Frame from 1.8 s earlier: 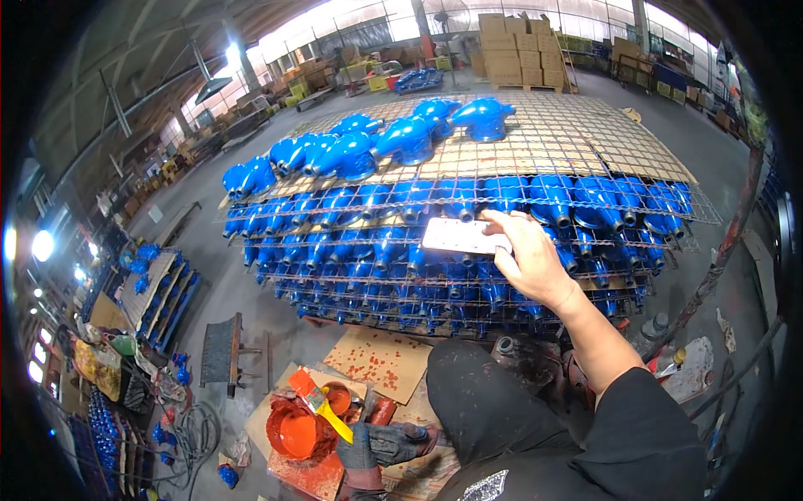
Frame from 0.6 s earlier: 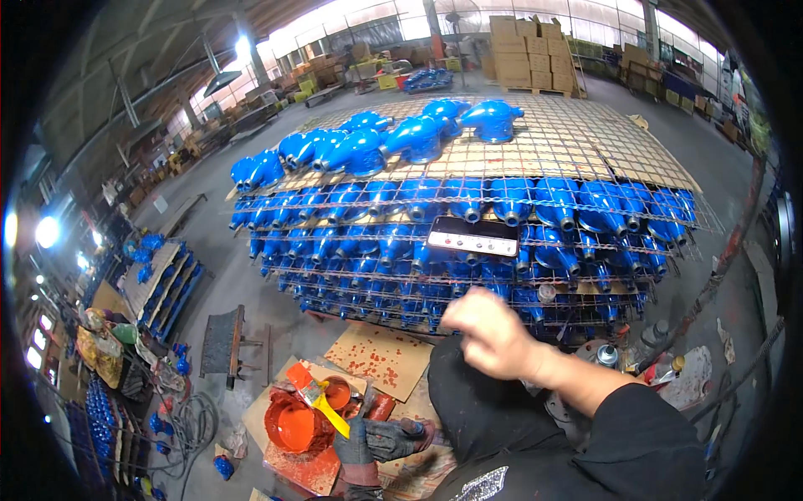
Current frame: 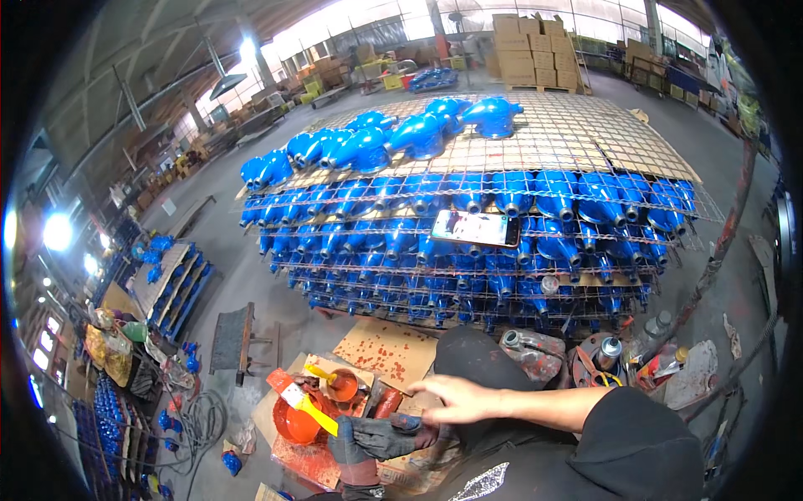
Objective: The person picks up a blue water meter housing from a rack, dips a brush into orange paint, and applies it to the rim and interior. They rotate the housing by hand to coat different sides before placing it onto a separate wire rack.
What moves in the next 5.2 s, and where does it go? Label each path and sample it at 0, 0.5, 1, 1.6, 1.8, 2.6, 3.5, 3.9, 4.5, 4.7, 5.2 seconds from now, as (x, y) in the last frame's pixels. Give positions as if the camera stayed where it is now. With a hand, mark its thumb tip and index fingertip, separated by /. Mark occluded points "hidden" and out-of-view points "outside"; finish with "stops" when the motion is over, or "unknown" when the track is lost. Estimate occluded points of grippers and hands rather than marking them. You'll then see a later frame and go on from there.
wide yellow-handled paintbrush: (305, 405) (305, 407) (302, 411) (307, 413) (306, 413) (292, 419) (362, 412) (349, 415) (375, 417) (371, 414) (365, 429)
left hand: (339, 420)/(349, 424) (338, 422)/(351, 423) (333, 428)/(348, 429) (334, 428)/(349, 426) (334, 428)/(350, 425) (334, 429)/(345, 427) (388, 431)/(394, 424) (378, 437)/(382, 432) (401, 436)/(400, 436) (395, 435)/(389, 432) (396, 439)/(390, 435)
right hand: (428, 414)/(411, 387) (436, 423)/(420, 397) (466, 372)/(453, 354) (530, 245)/(524, 238) (526, 248)/(521, 243) (425, 416)/(411, 398) (391, 429)/(389, 418) (400, 429)/(394, 420) (400, 414)/(398, 421) (397, 410)/(386, 416) (372, 433)/(361, 434)

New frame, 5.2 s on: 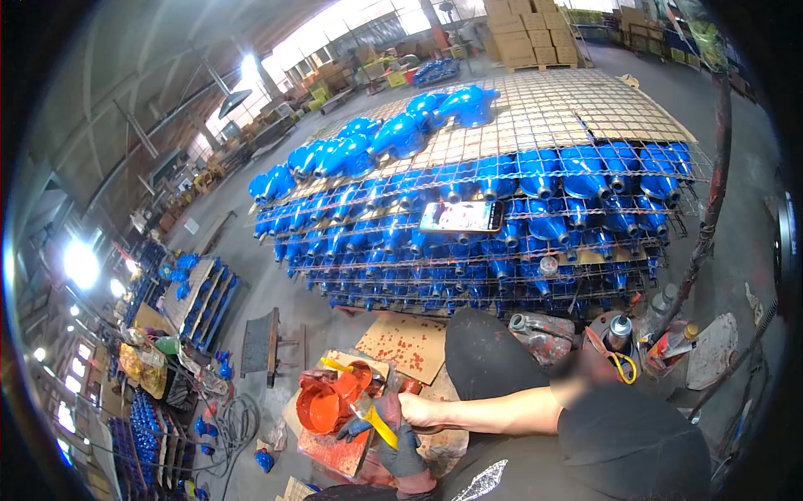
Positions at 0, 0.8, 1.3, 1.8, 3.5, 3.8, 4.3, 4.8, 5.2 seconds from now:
wide yellow-handled paintbrush: (371, 416) (354, 411) (359, 418) (349, 367) (284, 337) (313, 376) (330, 413) (294, 376) (282, 366)
blue water meter housing: (400, 137) (400, 137) (400, 137) (400, 137) (304, 412) (263, 416) (248, 427) (281, 427) (330, 407)
left hand: (400, 424)/(396, 421) (387, 422)/(377, 417) (395, 429)/(391, 424) (384, 415)/(391, 408) (271, 416)/(296, 384) (229, 438)/(241, 400) (213, 452)/(216, 422) (258, 429)/(257, 416) (329, 414)/(284, 404)
right hand: (379, 419)/(369, 420) (325, 369)/(313, 367) (323, 381)/(315, 357) (356, 417)/(345, 405) (292, 366)/(281, 358) (317, 382)/(306, 379) (337, 414)/(330, 412) (299, 385)/(291, 377) (285, 376)/(273, 363)

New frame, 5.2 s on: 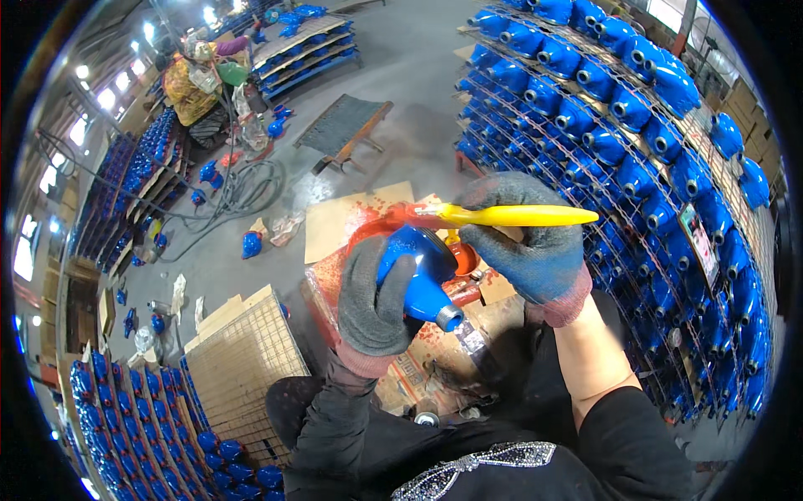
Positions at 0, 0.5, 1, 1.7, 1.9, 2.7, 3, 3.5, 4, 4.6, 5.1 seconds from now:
wide yellow-handled paintbrush: (483, 217) (492, 236) (495, 232) (492, 217) (516, 230) (500, 270) (493, 241) (377, 256) (382, 261) (425, 227) (424, 236)
blue water meter housing: (412, 269) (377, 250) (396, 272) (444, 295) (440, 287) (405, 267) (372, 272) (371, 284) (378, 299) (409, 297) (422, 299)
left hand: (437, 302)/(402, 255) (412, 264)/(369, 219) (334, 260)/(411, 248) (440, 315)/(459, 286) (439, 309)/(460, 279) (351, 254)/(403, 234) (313, 262)/(388, 247) (292, 255)/(319, 246) (312, 275)/(319, 256) (377, 307)/(344, 271) (385, 309)/(363, 284)
right hand: (470, 234)/(473, 200) (489, 253)/(493, 225) (501, 254)/(513, 231) (486, 235)/(486, 208) (505, 245)/(502, 221) (504, 287)/(512, 274) (493, 259)/(502, 239) (387, 264)/(376, 253) (400, 277)/(390, 266) (423, 248)/(421, 232) (424, 257)/(420, 239)

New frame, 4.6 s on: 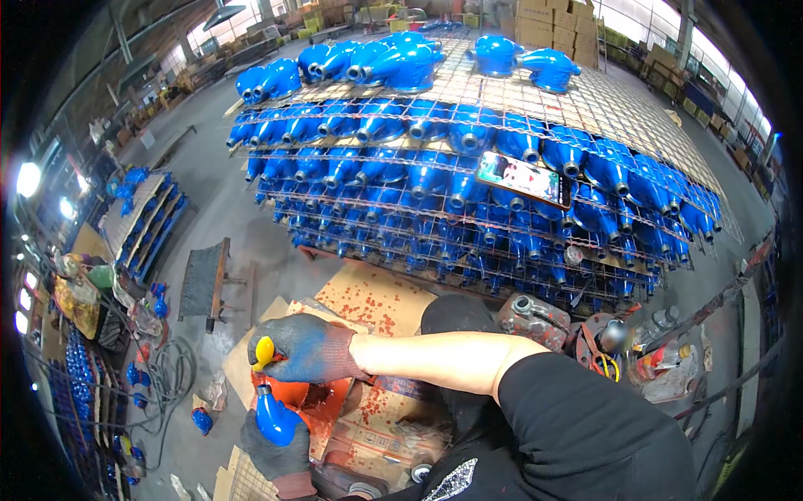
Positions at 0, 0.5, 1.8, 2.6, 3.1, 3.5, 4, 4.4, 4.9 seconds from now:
wide yellow-handled paintbrush: (262, 357) (266, 364) (294, 354) (301, 363) (298, 368) (301, 354) (294, 343) (297, 341) (286, 344)
blue water meter housing: (276, 416) (285, 415) (303, 405) (299, 409) (298, 405) (299, 407) (291, 437) (272, 436) (314, 428)
left hand: (296, 422)/(254, 410) (299, 421)/(270, 413) (326, 418)/(280, 397) (321, 416)/(276, 399) (322, 414)/(274, 398) (301, 411)/(279, 391) (252, 428)/(289, 395) (254, 431)/(283, 397) (261, 433)/(292, 403)
right hand: (270, 373)/(263, 361) (274, 379)/(266, 367) (301, 368)/(290, 362) (308, 373)/(292, 364) (308, 373)/(289, 365) (313, 360)/(298, 353) (314, 347)/(304, 327) (312, 345)/(301, 333) (293, 354)/(282, 328)

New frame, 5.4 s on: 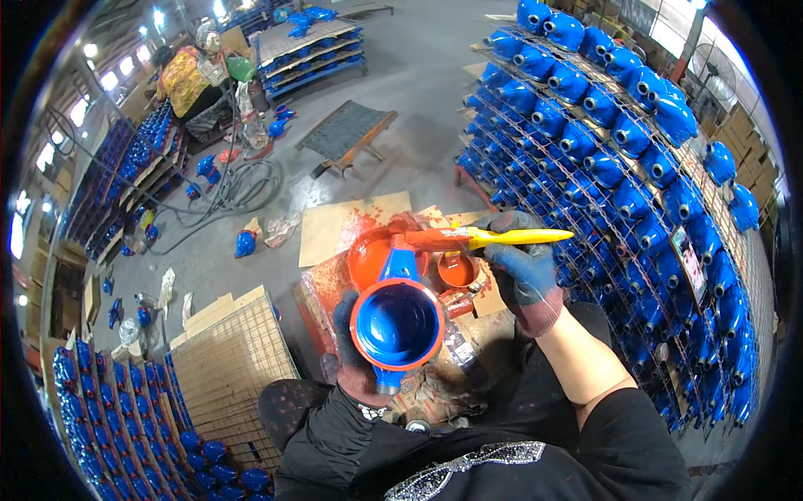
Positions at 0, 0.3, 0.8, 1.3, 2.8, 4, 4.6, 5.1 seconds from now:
wide yellow-handled paintbrush: (483, 238) (435, 241) (376, 283) (441, 251) (478, 263) (425, 372) (453, 350) (459, 347)
blue water meter housing: (397, 322) (358, 280) (305, 283) (349, 299) (392, 327) (363, 279) (246, 321) (258, 428)
left hand: (351, 294)/(410, 285) (278, 285)/(323, 256) (260, 277)/(295, 246) (357, 294)/(347, 256) (371, 310)/(437, 304) (320, 283)/(365, 260) (203, 341)/(223, 289) (256, 418)/(243, 414)
right hand: (487, 250)/(488, 225) (431, 251)/(427, 237) (392, 299)/(381, 287) (442, 269)/(432, 262) (492, 273)/(493, 257) (447, 393)/(431, 389) (446, 349)/(433, 344) (458, 355)/(454, 350)

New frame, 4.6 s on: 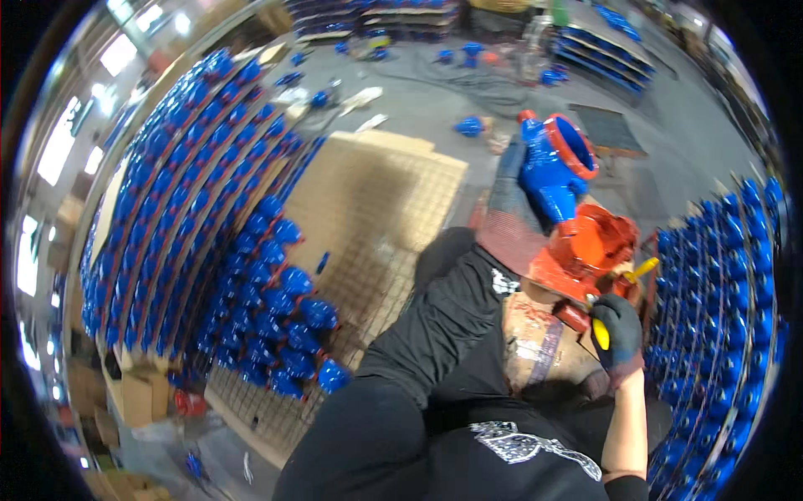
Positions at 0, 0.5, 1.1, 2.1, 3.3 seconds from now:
wide yellow-handled paintbrush: (601, 328) (583, 338) (572, 354) (665, 399) (710, 434)
blue water meter housing: (556, 163) (372, 249) (308, 272) hidden hidden
left hand: (516, 137)/(549, 130) (385, 240)/(369, 228) (316, 281)/(308, 287) (582, 221)/(588, 219) (635, 271)/(635, 270)
right hand: (595, 325)/(597, 311) (575, 343)/(578, 336) (569, 360)/(569, 350) (657, 408)/(658, 393) (689, 438)/(710, 421)

